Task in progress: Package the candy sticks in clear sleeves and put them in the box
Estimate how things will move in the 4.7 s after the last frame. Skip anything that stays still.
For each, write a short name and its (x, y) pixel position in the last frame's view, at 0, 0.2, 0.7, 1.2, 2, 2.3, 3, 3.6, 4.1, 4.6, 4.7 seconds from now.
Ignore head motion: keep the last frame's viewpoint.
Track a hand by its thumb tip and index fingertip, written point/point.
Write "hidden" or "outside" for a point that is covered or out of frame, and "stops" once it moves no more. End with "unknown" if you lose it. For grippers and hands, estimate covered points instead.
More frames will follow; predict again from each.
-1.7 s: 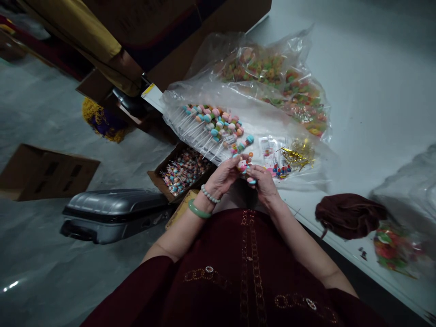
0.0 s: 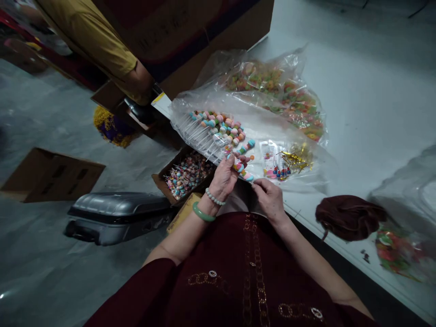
pastel candy stick: (239, 169) (243, 174) (239, 192) (239, 200) (239, 191) (246, 186) (250, 182) (239, 188) (238, 188) (242, 188) (244, 187)
clear printed sleeve: (234, 163) (240, 168) (234, 185) (234, 195) (235, 182) (243, 180) (246, 176) (233, 183) (233, 183) (239, 183) (242, 183)
left hand: (236, 152)/(238, 155) (240, 158)/(244, 161) (238, 174)/(238, 172) (233, 181)/(236, 183) (230, 166)/(236, 169) (243, 171)/(251, 175) (249, 183)/(251, 183) (228, 169)/(230, 173) (226, 166)/(230, 170) (238, 170)/(243, 174) (242, 172)/(248, 177)
right hand: (252, 184)/(252, 182) (250, 189)/(250, 192) (250, 210)/(252, 210) (248, 212)/(248, 214) (248, 207)/(249, 209) (251, 201)/(251, 203) (258, 199)/(254, 200) (254, 204)/(251, 207) (250, 203)/(249, 206) (250, 203)/(250, 204) (250, 202)/(252, 203)

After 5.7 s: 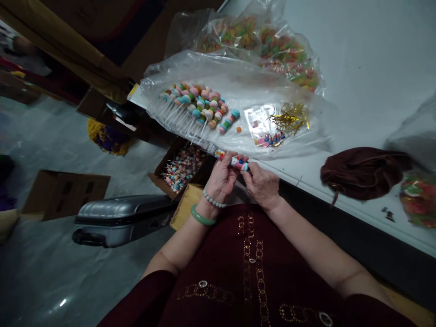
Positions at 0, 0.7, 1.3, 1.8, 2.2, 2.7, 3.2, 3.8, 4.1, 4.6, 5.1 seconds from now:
pastel candy stick: (232, 161) (234, 164) (237, 156) (234, 160) (235, 157) (231, 157) (238, 150) (239, 152) (239, 151) (228, 154) (232, 154)
clear printed sleeve: (228, 158) (230, 161) (234, 152) (232, 158) (232, 155) (228, 154) (237, 148) (238, 148) (238, 149) (226, 152) (230, 152)
left hand: (233, 148)/(234, 155) (237, 150)/(241, 159) (247, 157)/(247, 159) (237, 150)/(237, 154) (238, 150)/(241, 156) (238, 160)/(242, 162) (241, 169)/(243, 170) (243, 169)/(242, 166) (243, 169)/(241, 164) (245, 173)/(241, 179) (239, 163)/(236, 170)
right hand: (244, 172)/(246, 170) (247, 171)/(246, 176) (245, 163)/(249, 172) (245, 169)/(247, 174) (245, 168)/(245, 175) (245, 183)/(241, 180) (245, 176)/(245, 176) (246, 175)/(246, 178) (243, 175)/(245, 178) (245, 169)/(242, 171) (242, 173)/(240, 176)

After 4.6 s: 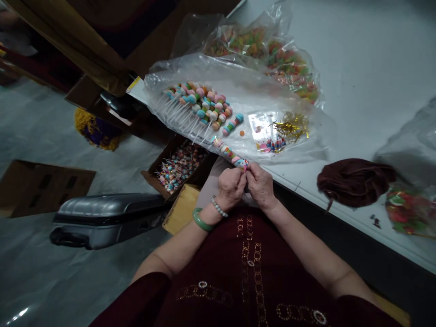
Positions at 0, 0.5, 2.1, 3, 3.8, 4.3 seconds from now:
pastel candy stick: (232, 156) (237, 157) (224, 156) (221, 144) (261, 128) (249, 129)
clear printed sleeve: (230, 154) (235, 154) (222, 154) (219, 143) (262, 127) (250, 126)
left hand: (248, 176)/(244, 182) (244, 167)/(240, 173) (241, 163)/(244, 163) (238, 147)/(241, 150) (249, 146)/(247, 151) (242, 140)/(241, 149)
right hand: (248, 172)/(245, 175) (245, 176)/(243, 179) (238, 165)/(240, 173) (234, 159)/(236, 161) (251, 132)/(252, 136) (301, 134)/(294, 135)

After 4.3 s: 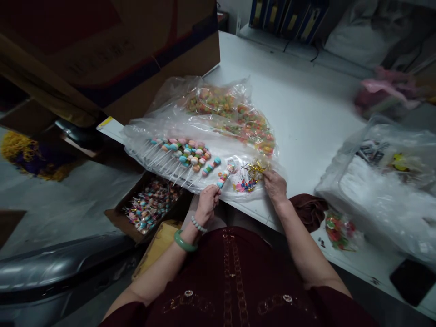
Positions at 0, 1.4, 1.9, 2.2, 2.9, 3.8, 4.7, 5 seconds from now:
pastel candy stick: (225, 176) (226, 177) (224, 178) (238, 203) (217, 173) hidden hidden hidden
clear printed sleeve: (226, 174) (226, 176) (225, 176) (239, 201) (219, 171) hidden hidden hidden
gold twist tie: (263, 173) (222, 189) (217, 189) (219, 210) (202, 196) hidden hidden hidden
pastel candy stick: (211, 166) (211, 166) (211, 166) (211, 166) (211, 166) (211, 166) (222, 176) (249, 168)
left hand: (220, 186)/(219, 194) (224, 188)/(223, 197) (221, 189)/(218, 199) (221, 210)/(219, 217) (201, 190)/(206, 196) unknown
right hand: (265, 175)/(260, 175) (226, 190)/(223, 193) (221, 191)/(224, 190) (217, 215)/(216, 202) (203, 188)/(201, 199) (224, 193)/(220, 189) (216, 194)/(213, 196) (245, 181)/(242, 184)

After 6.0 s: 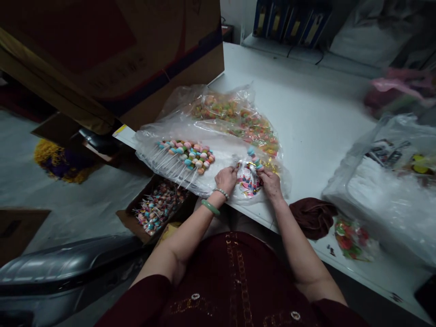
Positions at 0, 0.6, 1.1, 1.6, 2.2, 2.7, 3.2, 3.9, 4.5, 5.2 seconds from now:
pastel candy stick: (255, 160) (245, 166) (237, 159) (227, 160) (222, 162) (226, 157) (236, 164) (230, 179) (222, 182) (217, 182)
clear printed sleeve: hidden (232, 176) (227, 172) (225, 173) (218, 174) (220, 173) (214, 170) (213, 169) (206, 172) (209, 175)
stack of clear printed sleeves: (248, 178) (236, 182) (237, 183) (237, 183) (243, 176) stops
left hand: (236, 170)/(236, 174) (237, 181)/(231, 182) (236, 174)/(233, 177) (230, 171)/(230, 173) (223, 167)/(218, 170) (227, 171)/(229, 172) (211, 167)/(212, 168) (212, 164)/(213, 166) (212, 167)/(212, 168) (219, 172)/(219, 176)
right hand: (259, 172)/(255, 174) (242, 182)/(246, 184) (238, 177)/(239, 177) (234, 177)/(235, 178) (228, 179)/(230, 181) (229, 176)/(233, 177) (244, 177)/(242, 178) (249, 193)/(243, 188) (237, 195)/(233, 196) (228, 194)/(227, 195)

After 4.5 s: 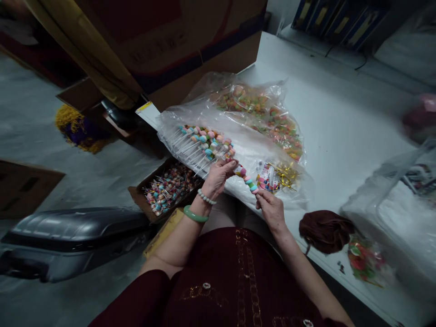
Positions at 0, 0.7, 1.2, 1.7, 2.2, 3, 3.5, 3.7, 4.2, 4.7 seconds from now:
pastel candy stick: (247, 179) (242, 178) (236, 174) (237, 176) (233, 167) (234, 170) (233, 172) (234, 172) (233, 172) (229, 168)
clear printed sleeve: (232, 166) (233, 169) (228, 164) (230, 166) (224, 156) (228, 161) (226, 164) (227, 165) (230, 169) (227, 165)
left hand: (240, 162)/(237, 163) (244, 168)/(242, 172) (240, 170)/(240, 166) (234, 160)/(240, 168) (229, 157)/(231, 157) (234, 153)/(235, 163) (232, 154)/(234, 165) (231, 156)/(235, 167) (236, 161)/(240, 171) (231, 154)/(233, 160)
right hand: (257, 195)/(252, 195) (248, 192)/(245, 192) (244, 189)/(241, 190) (244, 192)/(244, 196) (244, 186)/(244, 188) (241, 188)/(244, 190) (241, 190)/(242, 193) (245, 186)/(245, 189) (237, 182)/(241, 187) (240, 184)/(241, 187)

